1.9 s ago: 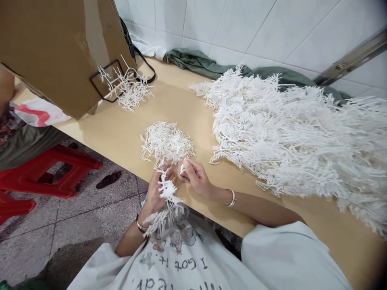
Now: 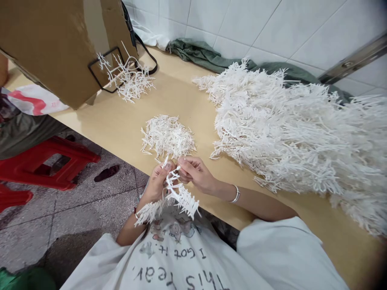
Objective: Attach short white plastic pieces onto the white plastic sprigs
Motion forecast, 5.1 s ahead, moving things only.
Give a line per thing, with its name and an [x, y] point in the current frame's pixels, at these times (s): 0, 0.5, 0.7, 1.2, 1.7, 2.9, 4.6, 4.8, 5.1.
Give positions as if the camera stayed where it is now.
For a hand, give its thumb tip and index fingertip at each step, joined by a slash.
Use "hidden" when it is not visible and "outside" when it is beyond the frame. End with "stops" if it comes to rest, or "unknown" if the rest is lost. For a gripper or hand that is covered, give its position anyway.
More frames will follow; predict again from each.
white branched plastic sprig: [170, 195] [169, 200] [170, 197] [161, 196] [165, 191] [170, 195] [174, 200] [174, 199] [175, 215]
short white plastic piece: [178, 168] [182, 158] [185, 147] hidden hidden hidden hidden hidden hidden
short white plastic piece: hidden hidden hidden hidden hidden hidden [176, 166] [176, 168] [183, 157]
left hand: [170, 165]/[171, 176] [169, 164]/[168, 177] [172, 167]/[171, 176] [171, 168]/[166, 173] [148, 161]/[160, 168] [168, 165]/[166, 175] [173, 160]/[168, 175] unknown
right hand: [180, 160]/[188, 175] [184, 152]/[195, 165] [183, 146]/[187, 152] [168, 193]/[177, 180] [173, 180]/[172, 197] [168, 172]/[171, 175] [175, 161]/[185, 171] [176, 162]/[186, 172] [184, 152]/[196, 167]

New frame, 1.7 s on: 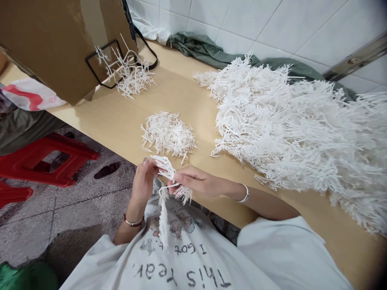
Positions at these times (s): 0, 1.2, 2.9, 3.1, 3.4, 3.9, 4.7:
white branched plastic sprig: [166, 188] [170, 193] [174, 198] [175, 197] [176, 212] [168, 198] [171, 199]
short white plastic piece: hidden hidden [176, 164] [177, 165] [184, 154] hidden hidden
left hand: [148, 159]/[161, 165] [169, 162]/[167, 172] [174, 158]/[168, 172] unknown
right hand: [173, 177]/[172, 194] [169, 170]/[171, 172] [176, 159]/[185, 168] [177, 159]/[186, 170] [185, 149]/[197, 164] [180, 146]/[186, 153] [182, 142]/[186, 141]

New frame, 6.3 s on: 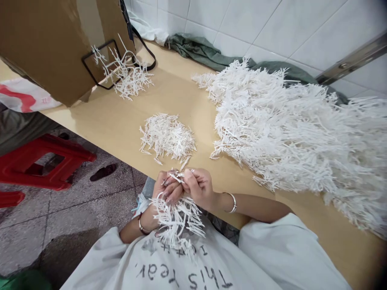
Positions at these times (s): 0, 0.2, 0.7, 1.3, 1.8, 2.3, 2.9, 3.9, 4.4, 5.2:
white branched plastic sprig: [177, 215] [174, 211] [178, 200] [175, 198] [186, 204] [181, 217] [180, 211] [171, 202] [174, 190] [170, 192]
short white plastic piece: [180, 176] [192, 175] hidden hidden hidden hidden hidden hidden hidden hidden
left hand: [171, 167]/[164, 183] [162, 162]/[158, 178] [166, 161]/[165, 173] [174, 159]/[175, 168] [174, 164]/[172, 176] [175, 162]/[170, 177] [169, 161]/[166, 171] [148, 157]/[172, 152] [161, 172]/[162, 161] [173, 172]/[173, 176]
right hand: [187, 171]/[193, 190] [195, 165]/[199, 185] [181, 143]/[189, 150] [179, 161]/[175, 155] [179, 170]/[183, 176] [180, 169]/[186, 176] [183, 149]/[181, 151] [169, 184]/[173, 184] [175, 172]/[180, 175] [172, 187]/[179, 171]

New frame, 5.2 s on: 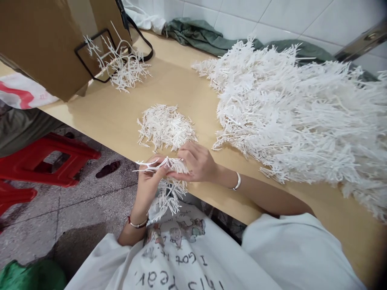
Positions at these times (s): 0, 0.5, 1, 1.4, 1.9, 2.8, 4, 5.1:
white branched plastic sprig: [166, 184] [166, 182] [164, 180] [167, 181] [181, 181] [175, 182] [176, 185] [172, 182]
left hand: [170, 163]/[169, 166] [172, 160]/[169, 161] [165, 158]/[164, 159] [172, 162]/[173, 165] [174, 163]/[168, 173] [168, 155]/[168, 168] [176, 162]/[176, 175] [169, 157]/[171, 168]
right hand: [169, 178]/[176, 162] [173, 166]/[178, 163] [173, 162]/[181, 165] [175, 155]/[186, 167] [181, 151]/[194, 169] [177, 144]/[189, 146] [179, 162]/[188, 172] [184, 140]/[181, 131]

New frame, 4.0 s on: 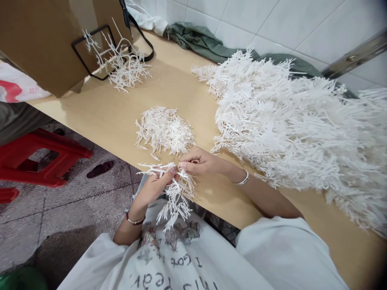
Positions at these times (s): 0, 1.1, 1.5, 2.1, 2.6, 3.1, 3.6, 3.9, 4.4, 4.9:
left hand: [175, 167]/[174, 180] [169, 161]/[170, 172] [172, 165]/[174, 175] [175, 170]/[176, 181] [179, 171]/[180, 177] [182, 169]/[177, 182] [168, 173]/[163, 184] [168, 165]/[167, 177] [160, 157]/[166, 159] [169, 165]/[171, 167]
right hand: [179, 168]/[186, 177] [183, 144]/[181, 136] [174, 168]/[175, 165] [175, 167]/[187, 172] [179, 163]/[185, 166] [182, 164]/[190, 169] [192, 137]/[202, 150] [177, 147]/[191, 153] [170, 172]/[178, 173] [178, 163]/[191, 171]

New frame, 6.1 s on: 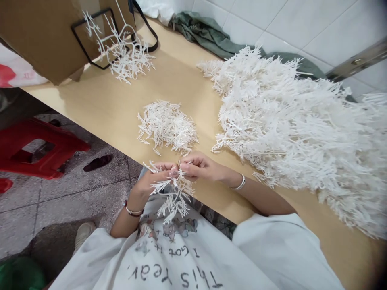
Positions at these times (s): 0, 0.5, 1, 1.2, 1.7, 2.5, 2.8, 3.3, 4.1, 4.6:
white branched plastic sprig: [174, 189] [179, 188] [178, 177] [180, 178] [179, 181] [181, 188] [181, 182] stops
left hand: [177, 171]/[171, 178] [178, 162]/[172, 171] [177, 149]/[176, 156] [180, 150]/[179, 158] [180, 149]/[178, 158] [177, 147]/[170, 157] [177, 152]/[175, 160] [174, 148]/[173, 157] [173, 148]/[172, 153] [179, 152]/[177, 164]
right hand: [182, 168]/[191, 178] [188, 140]/[193, 148] [186, 149]/[186, 153] [183, 149]/[192, 160] [180, 152]/[193, 161] [190, 147]/[202, 161] [195, 130]/[197, 143] [192, 133]/[187, 124] [178, 156]/[186, 168] [182, 155]/[192, 168]

